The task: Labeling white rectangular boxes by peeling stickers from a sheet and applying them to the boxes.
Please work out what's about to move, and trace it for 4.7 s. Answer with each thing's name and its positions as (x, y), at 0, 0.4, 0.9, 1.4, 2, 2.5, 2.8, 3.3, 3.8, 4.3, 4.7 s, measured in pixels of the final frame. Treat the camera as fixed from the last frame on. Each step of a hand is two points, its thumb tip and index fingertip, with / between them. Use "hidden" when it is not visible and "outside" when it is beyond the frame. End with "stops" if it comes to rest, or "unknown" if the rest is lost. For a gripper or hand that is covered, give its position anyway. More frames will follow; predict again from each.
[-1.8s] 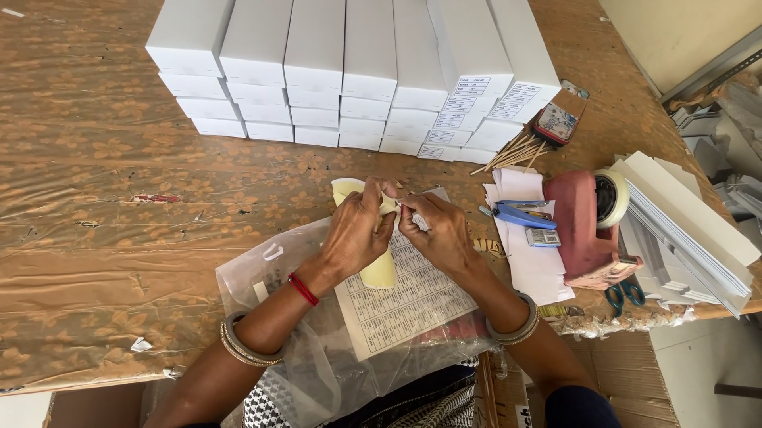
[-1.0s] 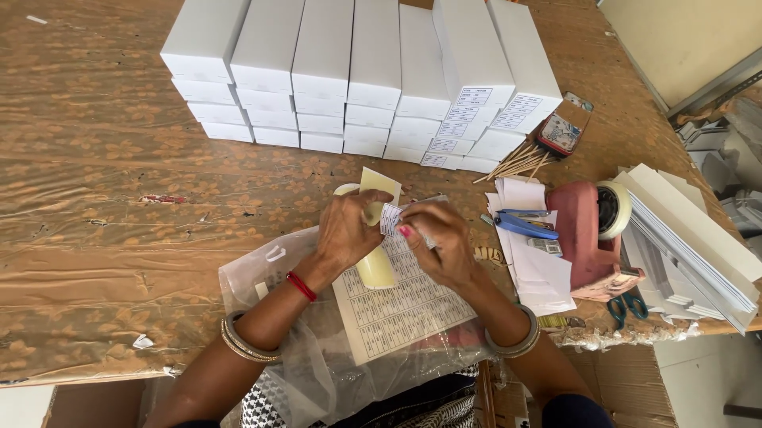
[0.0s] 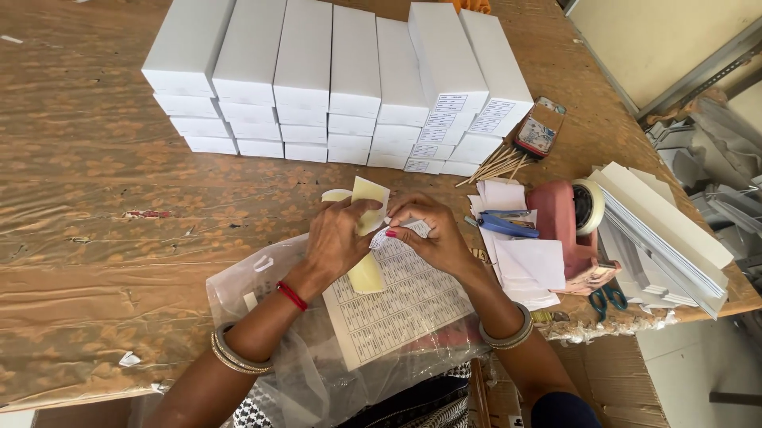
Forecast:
used yellow sticker backing strip: (366, 235) (359, 233) (359, 233) (360, 233) (358, 234) (357, 233) (380, 199) (512, 422) (422, 399) (395, 416) (395, 416)
clear plastic bag with label sheets: (345, 316) (345, 316) (345, 316) (345, 316) (345, 316) (345, 316) (345, 316) (345, 316) (363, 324) (372, 310) (368, 304)
small white printed sticker: (383, 228) (476, 156) (476, 145) stops
left hand: (373, 236)/(376, 206) (365, 217)/(367, 200) (363, 216)/(366, 201) (363, 216)/(366, 202) (362, 218)/(364, 202) (361, 216)/(364, 200) (377, 225)/(374, 165) (336, 188)/(348, 169) (230, 350)/(241, 343) (298, 343)/(324, 297) (290, 288)/(352, 299)
right hand: (391, 234)/(391, 225) (478, 159)/(483, 158) (477, 147)/(479, 149) (476, 146)/(480, 149) (487, 142)/(507, 146) (495, 151)/(510, 143) (432, 194)/(446, 152) (554, 423)/(530, 406) outside/(406, 426) (409, 401)/(402, 360) (432, 327)/(429, 314)

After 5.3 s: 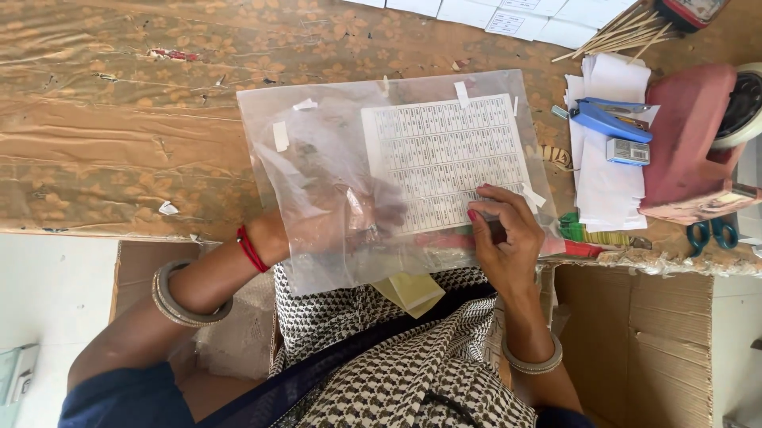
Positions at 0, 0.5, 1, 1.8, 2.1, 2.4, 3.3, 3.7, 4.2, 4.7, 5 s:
printed label sheet with yellow backing: (446, 164) (408, 157) (395, 152) (33, 62) (409, 42) (451, 114) (416, 26) (421, 56) (473, 248) (445, 144) (445, 141)
clear plastic bag with label sheets: (395, 181) (364, 181) (367, 170) (374, 188) (367, 197) stops
left hand: (350, 178)/(387, 196) (318, 208)/(340, 186) (295, 190)/(326, 176) outside (437, 146)/(438, 145) (403, 83)/(401, 65) (349, 74)/(357, 45) (341, 67)/(344, 47) (384, 169)/(387, 148) (423, 79)/(424, 81) (413, 70)/(414, 85)
right hand: (473, 212)/(474, 202) (493, 202)/(497, 187) (496, 197)/(498, 182) (455, 188)/(447, 175) (559, 108)/(487, 23) (495, 122)/(490, 90) (489, 107)/(483, 89) (511, 93)/(518, 80) (588, 261)/(595, 255) (439, 82)/(439, 64) (435, 70)/(430, 53)

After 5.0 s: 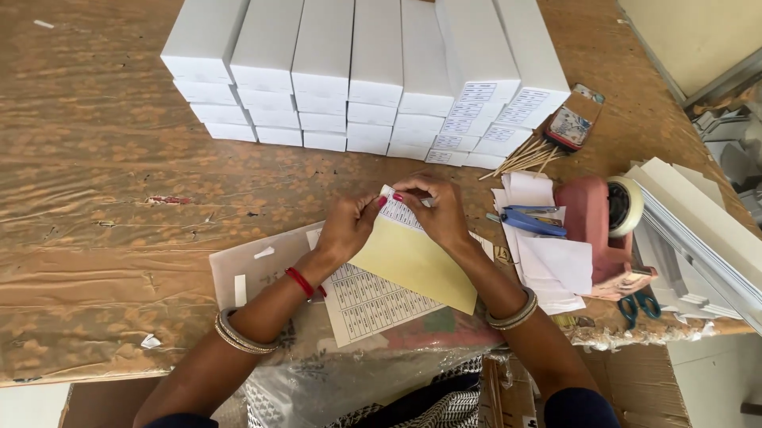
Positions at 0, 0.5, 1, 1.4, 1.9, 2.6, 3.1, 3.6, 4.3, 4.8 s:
printed label sheet with yellow backing: (417, 253) (414, 256) (412, 258) (402, 257) (407, 262) (411, 268) (407, 269) (409, 266) (401, 249) (400, 252)
left hand: (383, 199)/(385, 210) (381, 198)/(383, 208) (381, 197)/(378, 216) (364, 190)/(367, 213) (373, 195)/(369, 220) (379, 210)/(381, 211) (386, 231)/(387, 213) (373, 226)/(388, 202) (376, 202)/(380, 196) (377, 203)/(378, 202)
right hand: (401, 198)/(396, 187) (398, 201)/(394, 190) (395, 205)/(393, 196) (397, 217)/(402, 213) (386, 213)/(393, 202) (395, 211)/(397, 208) (397, 207)/(400, 200) (389, 226)/(392, 206) (393, 211)/(391, 199) (394, 208)/(392, 200)

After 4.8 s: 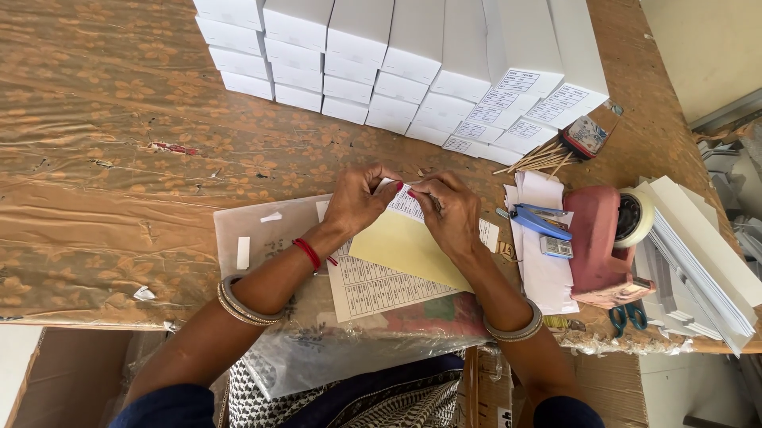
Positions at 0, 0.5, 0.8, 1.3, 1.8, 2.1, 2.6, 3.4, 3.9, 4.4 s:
printed label sheet with yellow backing: (414, 238) (413, 239) (416, 233) (421, 241) (410, 253) (409, 254) (411, 254) (410, 252) (412, 243) (414, 246)
small white printed sticker: hidden (412, 193) (418, 196) (445, 176) (512, 149) (510, 146) stops
left hand: (398, 185)/(399, 184) (400, 186)/(403, 184) (390, 179)/(391, 170) (395, 195)/(392, 196) (390, 210)/(387, 195) (393, 211)/(389, 198) (394, 210)/(390, 197) (393, 208)/(389, 197) (391, 200)/(389, 186) (399, 200)/(402, 196)
right hand: (415, 193)/(415, 185) (415, 192)/(414, 182) (420, 192)/(419, 190) (465, 179)/(467, 181) (518, 155)/(526, 156) (515, 151)/(521, 153) (514, 152)/(520, 153) (518, 146)/(520, 159) (490, 165)/(485, 161) (412, 209)/(413, 196)

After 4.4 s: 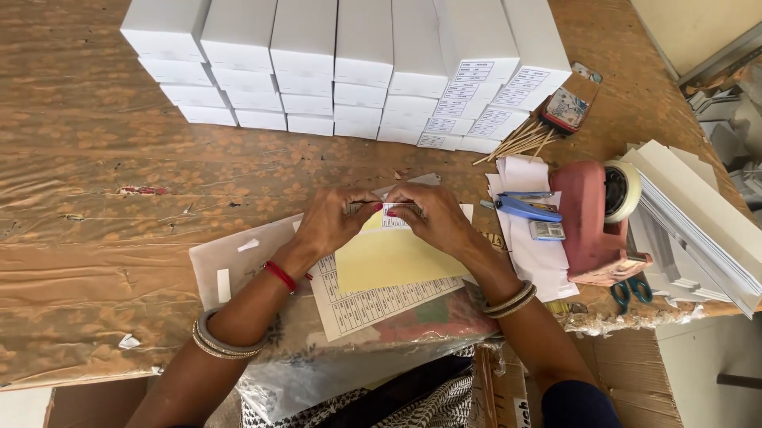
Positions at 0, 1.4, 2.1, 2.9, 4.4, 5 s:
printed label sheet with yellow backing: (400, 250) (402, 249) (399, 251) (401, 245) (377, 241) (378, 240)
small white printed sticker: (392, 216) (471, 147) (469, 146) (475, 146) stops
small white printed sticker: hidden hidden hidden (419, 213) (388, 210) (394, 208)
left hand: (378, 205)/(381, 201) (372, 206)/(370, 203) (370, 209)/(368, 205) (375, 201)/(376, 195) (365, 197)/(364, 198) (363, 192)/(362, 190)
right hand: (393, 213)/(391, 200) (480, 152)/(486, 151) (477, 150)/(483, 149) (412, 204)/(408, 190) (395, 199)/(390, 191) (406, 200)/(405, 198)

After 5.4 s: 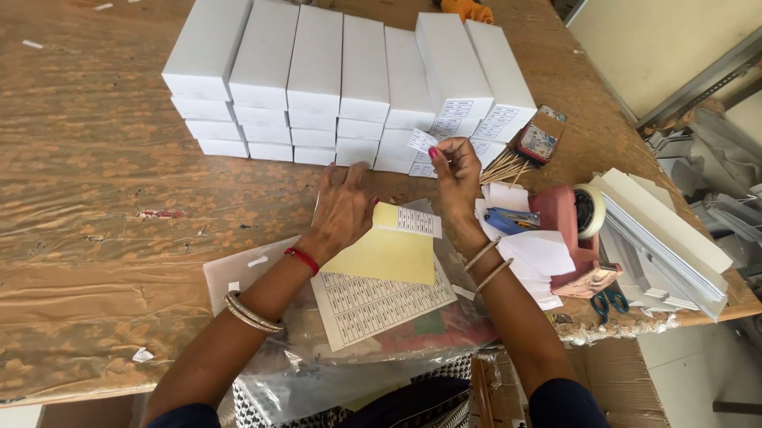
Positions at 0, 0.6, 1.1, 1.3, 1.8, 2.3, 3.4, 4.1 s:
printed label sheet with yellow backing: (375, 244) (390, 211) (390, 213) (389, 213) (388, 214) (378, 224) stops
small white printed sticker: (421, 141) (407, 121) stops
small white printed sticker: (406, 219) (420, 190) (418, 191) (418, 191) (418, 191) (401, 200) (402, 143) (402, 137)
left hand: (374, 202)/(365, 201) (391, 173)/(377, 178) (389, 175)/(376, 180) (388, 174)/(376, 176) (385, 177)/(376, 178) (385, 188)/(385, 190) (381, 181)/(374, 186) (377, 188)/(375, 187)
right hand: (432, 150)/(436, 149) (418, 127)/(423, 127) (416, 126)/(420, 126) (418, 122)/(422, 125) (419, 164)/(414, 159) (405, 191)/(405, 186) (413, 145)/(415, 143) (414, 150)/(430, 151)

